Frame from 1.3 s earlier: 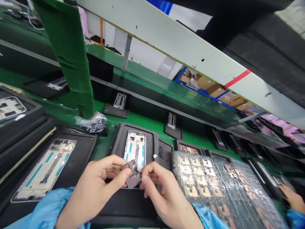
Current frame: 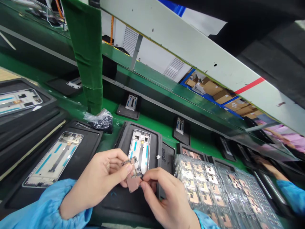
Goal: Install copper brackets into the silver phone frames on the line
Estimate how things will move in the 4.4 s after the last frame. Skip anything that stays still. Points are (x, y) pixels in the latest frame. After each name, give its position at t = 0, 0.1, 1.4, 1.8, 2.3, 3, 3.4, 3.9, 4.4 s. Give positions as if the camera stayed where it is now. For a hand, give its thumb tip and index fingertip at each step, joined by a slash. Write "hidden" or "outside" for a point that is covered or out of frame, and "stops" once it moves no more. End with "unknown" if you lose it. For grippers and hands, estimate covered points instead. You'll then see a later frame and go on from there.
copper bracket: (133, 176) (133, 174) (126, 166) (131, 175) (134, 178) (134, 177) (133, 174) (133, 178) (130, 177)
left hand: (136, 164)/(132, 169) (136, 163)/(132, 170) (126, 154)/(131, 157) (136, 161)/(140, 172) (138, 164)/(142, 170) (135, 165)/(142, 170) (132, 164)/(139, 168) (134, 168)/(142, 171) (135, 166)/(137, 167)
right hand: (146, 182)/(144, 185) (145, 179)/(143, 184) (149, 158)/(146, 162) (152, 161)/(150, 168) (145, 171)/(140, 174) (145, 169)/(144, 175) (140, 167)/(142, 176) (139, 171)/(142, 183) (138, 176)/(140, 183)

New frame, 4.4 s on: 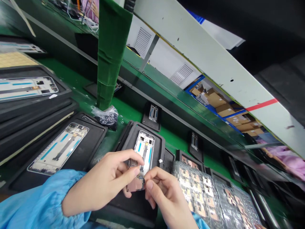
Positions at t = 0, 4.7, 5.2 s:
right hand: (145, 177)/(144, 184) outside (210, 194)/(210, 192)

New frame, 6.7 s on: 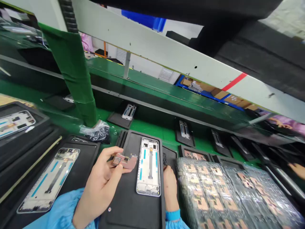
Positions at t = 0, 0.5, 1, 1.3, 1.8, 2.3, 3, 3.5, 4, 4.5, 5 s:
copper bracket: (125, 161) (136, 181) (140, 182) (135, 187) (143, 192) (193, 171) (171, 141) (170, 134) (148, 144) stops
left hand: (121, 159)/(121, 150) (129, 179)/(138, 160) (130, 181)/(145, 165) (130, 181)/(141, 163) (138, 185)/(143, 163) (156, 158)/(160, 149) (162, 148)/(160, 152) (156, 163)/(154, 147) (156, 187)/(167, 173) (158, 185)/(174, 169) (154, 180)/(159, 171)
right hand: (165, 168)/(162, 171) (149, 183)/(145, 187) (148, 182)/(147, 186) (148, 185)/(147, 197) (157, 187)/(154, 195) (202, 167)/(196, 157) (176, 142)/(172, 133) (169, 142)/(170, 135) (153, 148)/(147, 143) stops

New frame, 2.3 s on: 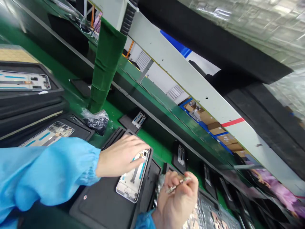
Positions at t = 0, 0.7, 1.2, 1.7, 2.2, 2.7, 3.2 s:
copper bracket: (177, 185) (165, 153) (164, 146) (142, 148) stops
left hand: (147, 162)/(152, 156) (155, 156)/(150, 159) (143, 168)/(146, 153) (138, 190)/(151, 181) (141, 188)/(160, 178) (137, 183)/(144, 177) (137, 189)/(156, 175)
right hand: (188, 184)/(183, 174) (169, 156)/(167, 146) (161, 153)/(164, 147) (145, 153)/(141, 147) (145, 153)/(140, 148) (144, 155)/(140, 149) (144, 157)/(138, 148)

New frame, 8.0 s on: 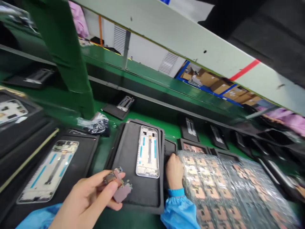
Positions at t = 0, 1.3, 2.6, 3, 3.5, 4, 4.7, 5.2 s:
copper bracket: hidden (132, 195) (153, 179) (195, 161) (158, 124) (145, 131) (146, 132) (147, 132)
right hand: (167, 155)/(167, 157) (146, 192)/(141, 198) (169, 218)/(169, 176) (195, 167)/(197, 156) (158, 128)/(157, 125) (147, 133)/(144, 132) (150, 135)/(142, 132) (161, 151)/(161, 149)

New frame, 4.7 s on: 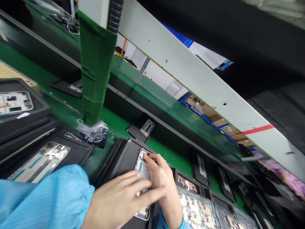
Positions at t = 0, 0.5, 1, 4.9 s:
black foam tray: (132, 181) (122, 193) (124, 179) (170, 148)
silver phone frame: (144, 181) (140, 184) (139, 182) (186, 155)
black foam tray: (142, 129) (142, 129) (148, 131) (134, 208)
silver phone frame: (147, 127) (147, 127) (154, 131) (142, 181)
left hand: (140, 205)/(167, 190) (133, 136)/(130, 135) (145, 128)/(143, 125) (127, 207)/(120, 208)
right hand: (149, 163)/(141, 156) (157, 187)/(156, 181) (137, 224)/(145, 201) (156, 185)/(151, 184)

